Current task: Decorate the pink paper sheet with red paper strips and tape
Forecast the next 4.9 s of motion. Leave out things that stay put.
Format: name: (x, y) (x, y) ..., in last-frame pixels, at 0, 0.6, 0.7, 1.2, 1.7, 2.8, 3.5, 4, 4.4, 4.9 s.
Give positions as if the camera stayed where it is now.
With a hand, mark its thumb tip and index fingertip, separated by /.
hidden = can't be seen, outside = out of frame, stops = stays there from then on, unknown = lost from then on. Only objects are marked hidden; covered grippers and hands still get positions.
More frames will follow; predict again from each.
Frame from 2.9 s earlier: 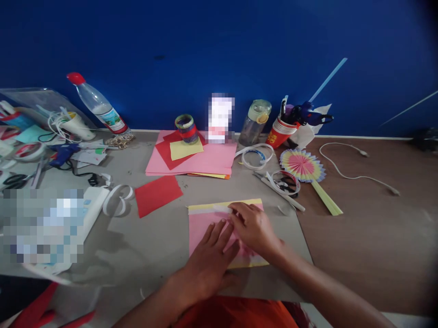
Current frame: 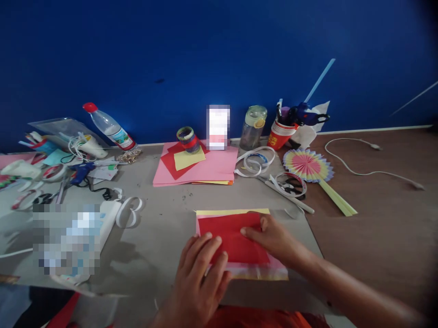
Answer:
red paper sheet: (233, 238) (228, 240) (227, 240) (224, 248) (222, 246) stops
left hand: (221, 266)/(226, 255) (200, 242)/(206, 236) (200, 240)/(206, 235) (194, 238)/(205, 226) (194, 234)/(204, 222) stops
right hand: (238, 232)/(241, 238) (249, 227)/(244, 205) (250, 228)/(241, 210) (247, 234)/(234, 230) (243, 234)/(232, 229) (240, 234)/(230, 228) (240, 232)/(230, 228) (240, 228)/(231, 224) stops

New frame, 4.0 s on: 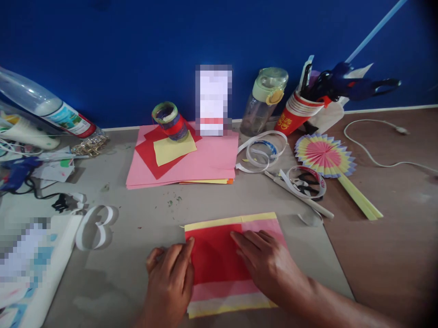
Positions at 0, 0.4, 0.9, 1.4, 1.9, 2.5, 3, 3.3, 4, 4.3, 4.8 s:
red paper sheet: (218, 255) (218, 255) (219, 254) (219, 252) (218, 256) (242, 275) (234, 244) (234, 243) (229, 270) (225, 269) (223, 267)
left hand: (184, 259)/(196, 241) (185, 257)/(197, 241) (186, 258)/(198, 241) (183, 253)/(197, 237) (183, 262)/(200, 250) (179, 279)/(179, 233) (183, 274)/(181, 237) (183, 266)/(192, 247) (177, 294)/(181, 266) (183, 288)/(188, 265) (186, 282)/(190, 267)
right hand: (244, 246)/(232, 239) (246, 245)/(234, 237) (247, 247)/(234, 237) (248, 253)/(235, 249) (251, 252)/(234, 251) (263, 246)/(260, 255) (262, 236)/(258, 239) (263, 236)/(257, 236) (261, 254)/(254, 257) (256, 257)/(248, 263) (255, 256)/(248, 258)

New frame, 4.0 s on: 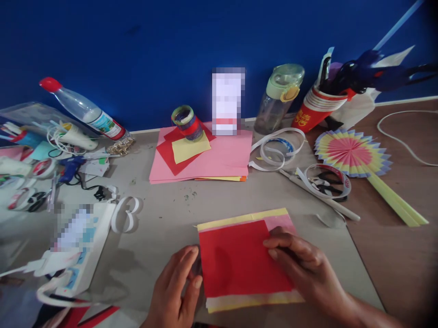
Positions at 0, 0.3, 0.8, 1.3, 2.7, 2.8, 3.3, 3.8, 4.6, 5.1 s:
red paper sheet: (241, 260) (237, 259) (235, 257) (232, 258) (229, 254) stops
left hand: (193, 275)/(196, 251) (198, 272)/(203, 252) (200, 267)/(204, 254) (199, 257)/(206, 257) (197, 252)/(205, 249) stops
right hand: (273, 247)/(266, 250) (267, 251)/(260, 254) (267, 250)/(260, 250) (260, 248)/(250, 246) (257, 242)/(246, 238) stops

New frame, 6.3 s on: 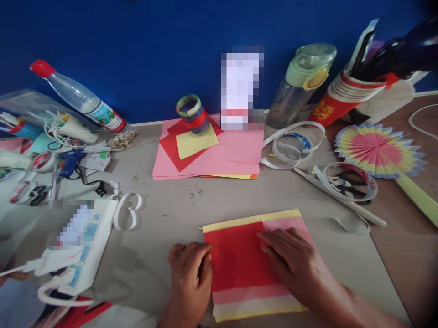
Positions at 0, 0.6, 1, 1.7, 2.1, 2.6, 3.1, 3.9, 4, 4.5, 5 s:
left hand: (204, 253)/(214, 251) (203, 252)/(214, 249) (205, 251)/(213, 249) (206, 251)/(213, 248) (207, 252)/(213, 249) (207, 252)/(214, 246) (207, 251)/(214, 245) (195, 255)/(201, 241) (198, 257)/(208, 241) (197, 262)/(210, 247) (207, 287)/(223, 275)
right hand: (269, 244)/(257, 238) (269, 245)/(257, 239) (270, 243)/(257, 237) (270, 242)/(256, 234) (270, 241)/(255, 230) (271, 241)/(256, 231) (269, 241)/(257, 236) (268, 238)/(258, 235) (269, 238)/(258, 234) (269, 238)/(255, 228) (275, 239)/(258, 229)

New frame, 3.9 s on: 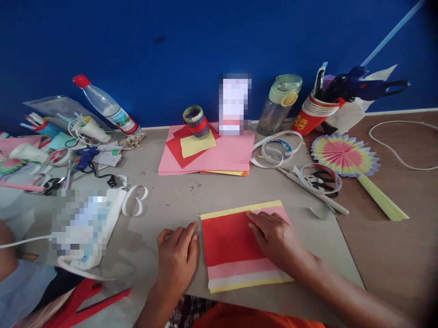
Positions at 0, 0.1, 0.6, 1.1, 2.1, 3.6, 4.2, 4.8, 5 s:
red paper sheet: (231, 238) (230, 237) (231, 237) (233, 237) (229, 231) (228, 209) (229, 201) (228, 199) (227, 197)
pink paper sheet with yellow taped edges: (247, 243) (247, 243) (247, 243) (249, 245) (248, 236) (247, 239) (245, 235) stops
left hand: (193, 235)/(198, 224) (195, 236)/(204, 224) (194, 241)/(206, 229) (202, 262)/(216, 252) (224, 252)/(228, 246) (207, 212)/(208, 213) (205, 205)/(208, 206) (205, 202)/(207, 203) (204, 201)/(206, 202)
right hand: (255, 222)/(247, 221) (255, 222)/(247, 220) (255, 222)/(245, 215) (259, 222)/(247, 215) (252, 254)/(242, 243) (248, 209)/(244, 188) (257, 203)/(258, 180) (256, 210)/(245, 212) (252, 209)/(241, 208)

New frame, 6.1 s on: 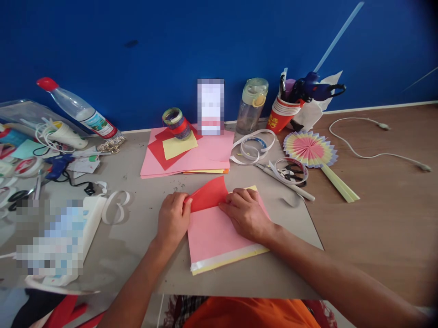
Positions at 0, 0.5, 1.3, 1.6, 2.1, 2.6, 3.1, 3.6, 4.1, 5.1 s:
left hand: (188, 199)/(190, 200) (189, 196)/(190, 198) (189, 194)/(189, 196) (188, 195)/(189, 196) (187, 194)/(186, 200) (187, 194)/(184, 201) (187, 196)/(184, 203) (189, 199)/(190, 193) (196, 220)/(200, 208) (201, 223)/(201, 208)
right hand: (229, 207)/(220, 207) (230, 208)/(218, 206) (221, 215)/(215, 205) (221, 215)/(215, 205) (221, 216)/(214, 206) (221, 216)/(213, 212) (220, 219)/(213, 205) stops

